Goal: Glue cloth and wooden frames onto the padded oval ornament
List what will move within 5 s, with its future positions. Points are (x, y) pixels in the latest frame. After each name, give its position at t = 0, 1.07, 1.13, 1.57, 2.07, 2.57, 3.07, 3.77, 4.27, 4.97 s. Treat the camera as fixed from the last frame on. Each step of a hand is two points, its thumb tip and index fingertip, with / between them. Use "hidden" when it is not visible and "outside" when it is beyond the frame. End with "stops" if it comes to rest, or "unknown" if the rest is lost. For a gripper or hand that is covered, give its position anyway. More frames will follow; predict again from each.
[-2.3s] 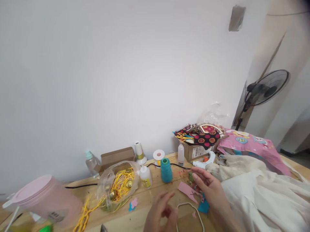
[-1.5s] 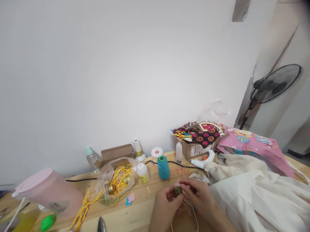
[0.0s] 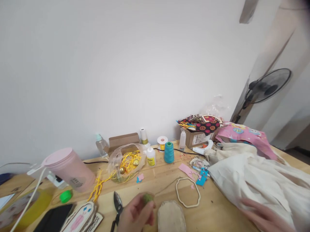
small ball of green thread: (147, 199) (156, 207) (166, 210) (107, 213) (136, 219) (109, 212) (144, 211) (139, 206) (144, 208) (148, 214)
left hand: (157, 200)/(155, 201) (160, 206)/(163, 225) (171, 210)/(175, 230) (114, 205)/(116, 223) (134, 214)/(141, 224) (112, 211)/(110, 211) (158, 199)/(159, 201) (151, 194)/(154, 195) (158, 198)/(159, 192) (156, 195)/(160, 206)

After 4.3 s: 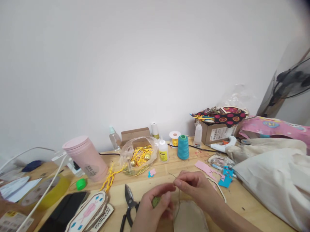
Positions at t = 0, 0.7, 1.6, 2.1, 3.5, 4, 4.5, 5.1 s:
small ball of green thread: (156, 202) (161, 208) hidden hidden hidden hidden hidden (158, 207)
left hand: (173, 191)/(173, 186) (170, 187)/(174, 202) (169, 192)/(171, 191) (173, 190)/(179, 208) (172, 195)/(172, 204) (168, 187)/(168, 181) (169, 188)/(172, 200) (165, 187)/(169, 194)
right hand: (174, 181)/(173, 192) (181, 191)/(176, 195) (180, 175)/(182, 182) (177, 191)/(177, 197) (173, 192)/(170, 193) (176, 183)/(175, 189) (174, 189)/(170, 193) (175, 194)/(167, 190)

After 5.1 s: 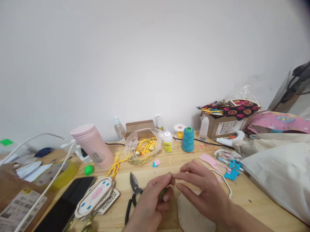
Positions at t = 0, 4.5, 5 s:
small ball of green thread: (163, 193) (152, 201) hidden
black scissors: (135, 193) hidden (193, 170)
left hand: (170, 175)/(174, 181) (163, 179)/(168, 192) (167, 171)/(167, 184)

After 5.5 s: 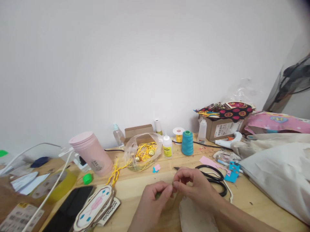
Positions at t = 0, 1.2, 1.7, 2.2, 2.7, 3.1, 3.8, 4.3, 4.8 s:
left hand: (174, 185)/(173, 200) (168, 182)/(167, 176) (170, 184)/(171, 192) (175, 185)/(178, 191) (172, 184)/(173, 196) (172, 183)/(174, 195) (176, 187)/(176, 202) (177, 189)/(178, 203) (176, 184)/(179, 204)
right hand: (175, 183)/(173, 188) (176, 181)/(175, 186) (182, 191)/(180, 191) (174, 184)/(176, 187) (175, 182)/(173, 182) (174, 183)/(172, 187) (175, 189)/(174, 191) (177, 191)/(176, 194) (179, 179)/(178, 184)

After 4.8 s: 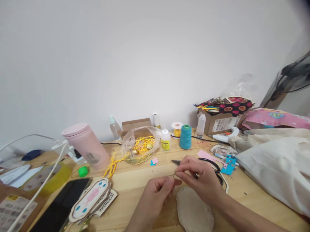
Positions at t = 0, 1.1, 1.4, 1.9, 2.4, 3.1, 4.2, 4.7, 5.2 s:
small ball of green thread: hidden hidden hidden hidden hidden (155, 193) (157, 193) (155, 192) (158, 186)
black scissors: (199, 168) (196, 168) (196, 168) (204, 164) (207, 190) (207, 195) (208, 183) (212, 163) (212, 163)
left hand: (174, 175)/(177, 195) (170, 174)/(170, 187) (171, 176)/(171, 189) (171, 179)/(171, 192) (169, 183)/(170, 192) (172, 188)/(171, 202) (174, 190)/(174, 205) (163, 174)/(164, 176) (160, 168)/(164, 165)
right hand: (177, 171)/(176, 176) (188, 172)/(181, 169) (210, 173)/(202, 169) (194, 169)/(189, 162) (211, 221)/(189, 191) (203, 213)/(201, 197) (202, 195)/(208, 191) (174, 177)/(166, 176) (174, 173)/(173, 173)

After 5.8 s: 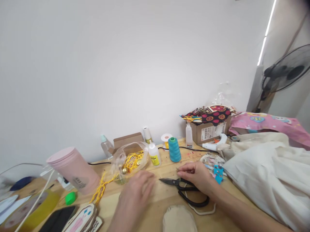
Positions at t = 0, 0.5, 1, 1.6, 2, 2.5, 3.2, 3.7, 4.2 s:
small ball of green thread: (133, 199) (126, 192) stops
short strand of green thread: (176, 171) (171, 191) (161, 176) (160, 184) (163, 187) (165, 189) (166, 178) stops
left hand: (155, 182)/(157, 178) (171, 185)/(173, 187) (151, 173)/(153, 178) (155, 175)/(160, 183) (162, 180)/(166, 184) (165, 184)/(166, 176) (163, 182)/(165, 175) (164, 183)/(168, 183) (165, 182)/(167, 187)
right hand: (177, 172)/(177, 174) (168, 191)/(166, 194) (172, 172)/(173, 181) (164, 184)/(162, 186) (167, 186)/(165, 191) (163, 189)/(165, 192) (166, 182)/(167, 186) stops

